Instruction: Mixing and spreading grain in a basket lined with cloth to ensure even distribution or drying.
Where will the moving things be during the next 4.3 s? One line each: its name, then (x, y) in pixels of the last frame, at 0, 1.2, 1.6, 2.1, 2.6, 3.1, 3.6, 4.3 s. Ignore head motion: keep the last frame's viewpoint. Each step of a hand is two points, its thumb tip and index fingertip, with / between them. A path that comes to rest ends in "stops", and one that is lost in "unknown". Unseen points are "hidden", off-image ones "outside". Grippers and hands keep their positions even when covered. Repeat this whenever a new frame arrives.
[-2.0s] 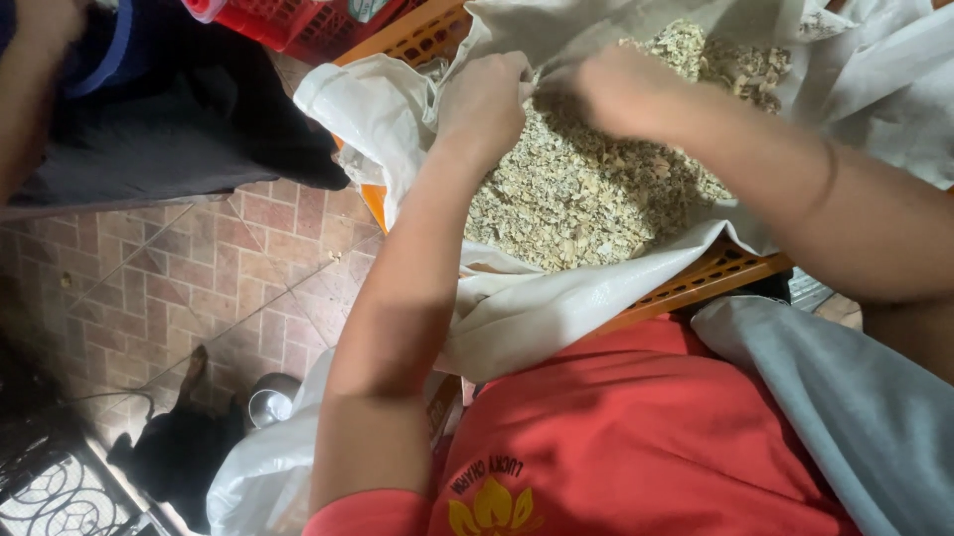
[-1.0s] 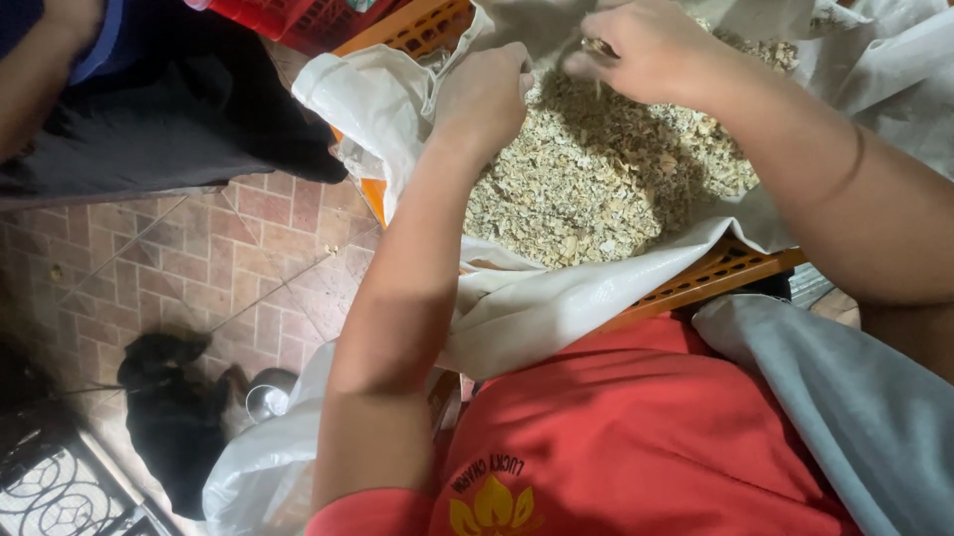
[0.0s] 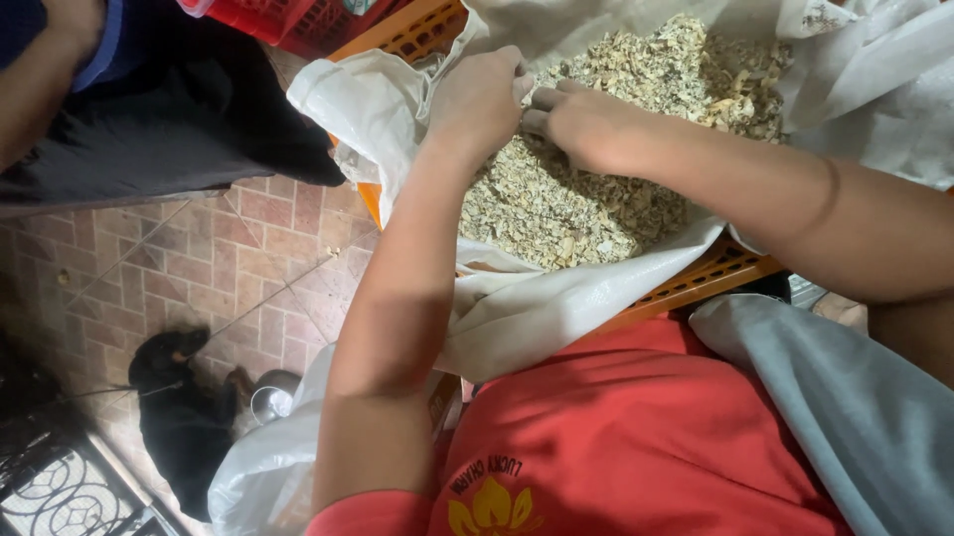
pile of pale grain flakes: (604, 179) (624, 126) (608, 175) (608, 166) (608, 158) (609, 159) (608, 157) (628, 114)
left hand: (523, 76)/(516, 88) (478, 93)/(521, 75) (485, 93)/(523, 76) (526, 76)/(521, 93) (528, 76)/(521, 94) (509, 98)/(528, 95) (494, 141)/(505, 159) (491, 103)/(504, 108)
right hand: (596, 144)/(527, 129) (549, 218)/(514, 184) (579, 149)/(522, 121) (535, 136)/(554, 129) (602, 86)/(576, 90) (588, 93)/(539, 88) (622, 83)/(607, 98) (559, 193)/(505, 155)

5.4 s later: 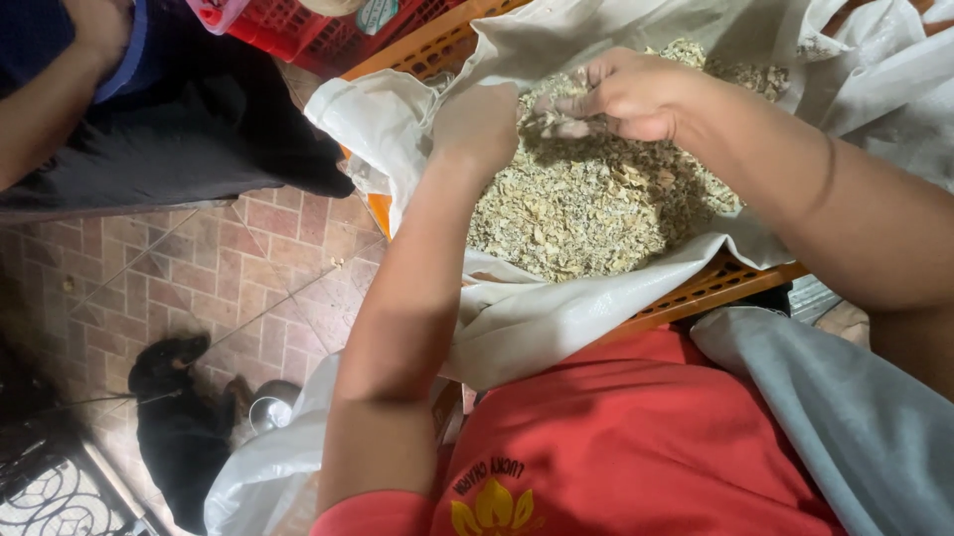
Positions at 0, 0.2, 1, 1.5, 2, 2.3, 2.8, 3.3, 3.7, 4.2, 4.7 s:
pile of pale grain flakes: (604, 176) (606, 177) (605, 179) (600, 181) (612, 155) (615, 137) (600, 186) (610, 174) (604, 176) stops
left hand: (488, 118)/(504, 128) (487, 119)/(504, 124) (490, 115)/(513, 102) (479, 102)/(499, 86) (517, 78)/(496, 82) (511, 81)/(495, 68) (513, 84)/(495, 66) (541, 178)/(536, 125) (562, 192)/(564, 87) (523, 155)/(555, 119) (562, 160)/(534, 156)
right hand: (561, 111)/(555, 114) (553, 89)/(557, 111) (542, 113)/(582, 134) (536, 136)/(490, 114) (541, 275)/(490, 256) (542, 189)/(509, 188) (569, 150)/(590, 156) (700, 55)/(621, 51) (650, 144)/(616, 111) (651, 126)/(633, 124) (613, 135)/(613, 124)

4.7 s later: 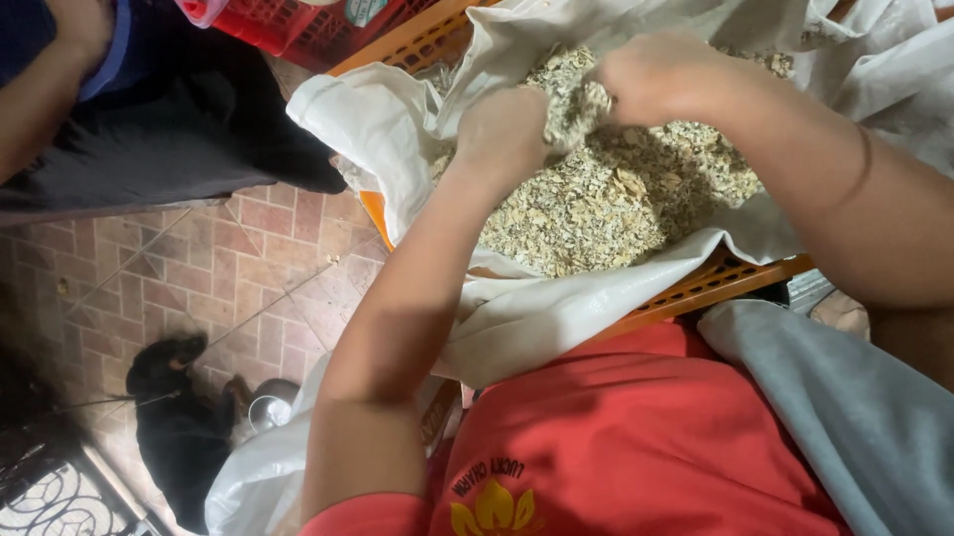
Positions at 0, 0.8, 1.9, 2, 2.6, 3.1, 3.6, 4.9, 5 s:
pile of pale grain flakes: (596, 164) (615, 156) (590, 135) (587, 135) (591, 149) (594, 148) (597, 150) (591, 159) (591, 158)
left hand: (558, 148)/(529, 144) (544, 158)/(540, 114) (573, 265)/(577, 260) (573, 265)/(578, 243) (575, 147)/(545, 60) (558, 156)/(561, 61) (529, 119)/(544, 93) (543, 90)/(536, 93) (542, 94)/(538, 88)
right hand: (609, 121)/(610, 110) (732, 91)/(740, 92) (670, 204)/(652, 149) (670, 188)/(654, 142) (623, 172)/(594, 46) (631, 162)/(578, 72) (606, 123)/(633, 80) (601, 80)/(594, 61) (604, 80)/(593, 58)

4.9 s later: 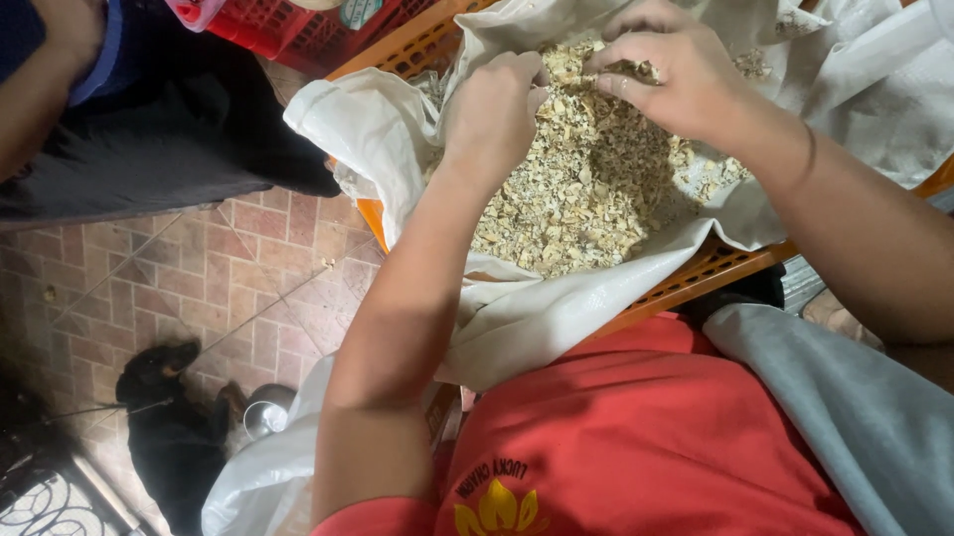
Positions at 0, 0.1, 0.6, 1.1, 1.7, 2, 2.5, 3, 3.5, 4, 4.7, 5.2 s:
left hand: (540, 93)/(533, 97) (540, 97)/(535, 92) (529, 125)/(556, 107) (569, 95)/(532, 95) (562, 141)/(568, 90) (540, 92)/(557, 90) (535, 92)/(556, 85) (560, 153)/(567, 175) (519, 183)/(531, 131) (529, 126)/(553, 131) (590, 125)/(562, 108) (525, 125)/(567, 95)
right hand: (598, 84)/(591, 65) (601, 83)/(590, 62) (609, 131)/(592, 80) (610, 67)/(615, 59) (599, 143)/(580, 86) (626, 69)/(617, 56) (620, 64)/(604, 57) (603, 143)/(612, 148) (662, 146)/(608, 118) (643, 113)/(615, 97) (613, 88)/(602, 69) (654, 123)/(589, 85)

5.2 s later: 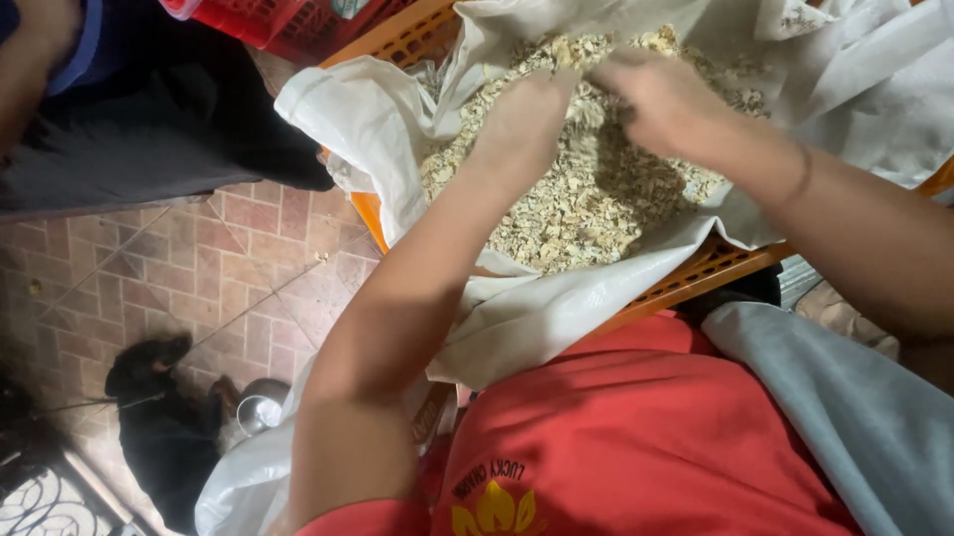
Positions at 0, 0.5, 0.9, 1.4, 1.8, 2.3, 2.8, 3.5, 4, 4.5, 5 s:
pile of pale grain flakes: (593, 161) (588, 157) (593, 158) (597, 152) (593, 149) (589, 148) (593, 141) (594, 141) (597, 157) stops
left hand: (522, 119)/(565, 88) (584, 95)/(538, 103) (512, 110)/(538, 97) (491, 115)/(519, 87) (487, 152)/(505, 86) (502, 140)/(526, 72) (529, 147)/(545, 145) (515, 140)/(535, 143) (556, 172)/(555, 40) (579, 196)/(557, 93) (556, 147)/(568, 125)
right hand: (653, 118)/(588, 79) (619, 103)/(623, 67) (608, 95)/(586, 70) (695, 72)/(674, 59) (716, 106)/(688, 82) (663, 149)/(644, 125) (634, 159)/(644, 83) (615, 108)/(614, 62) (593, 150)/(585, 21) (619, 191)/(571, 93) (637, 143)/(602, 62)

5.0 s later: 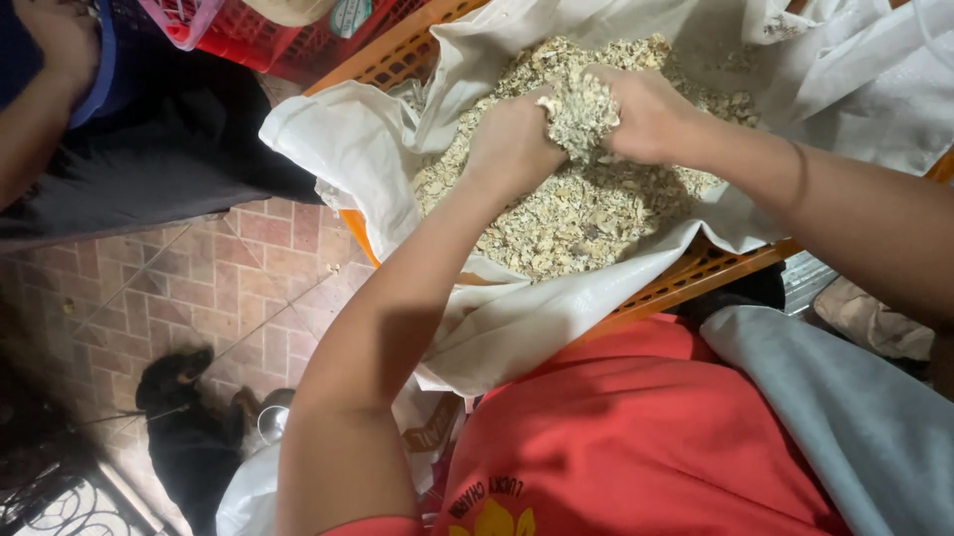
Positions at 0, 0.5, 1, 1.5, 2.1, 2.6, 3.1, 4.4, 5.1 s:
pile of pale grain flakes: (584, 161) (581, 152) (576, 161) (582, 162) (581, 161) (581, 161) (582, 163) (579, 145) (587, 140)
left hand: (542, 154)/(554, 132) (560, 127)/(511, 143) (505, 125)/(519, 72) (479, 115)/(516, 107) (531, 105)/(514, 111) (528, 109)/(512, 110) (530, 109)/(514, 110) (485, 151)/(486, 160) (496, 152)/(490, 153)
right hand: (622, 146)/(583, 68) (605, 118)/(660, 99) (622, 76)/(585, 55) (611, 65)/(603, 60) (601, 68)/(599, 63) (602, 68)/(597, 63) (602, 69)/(602, 61) (608, 208)/(617, 193) (597, 270)/(571, 241)

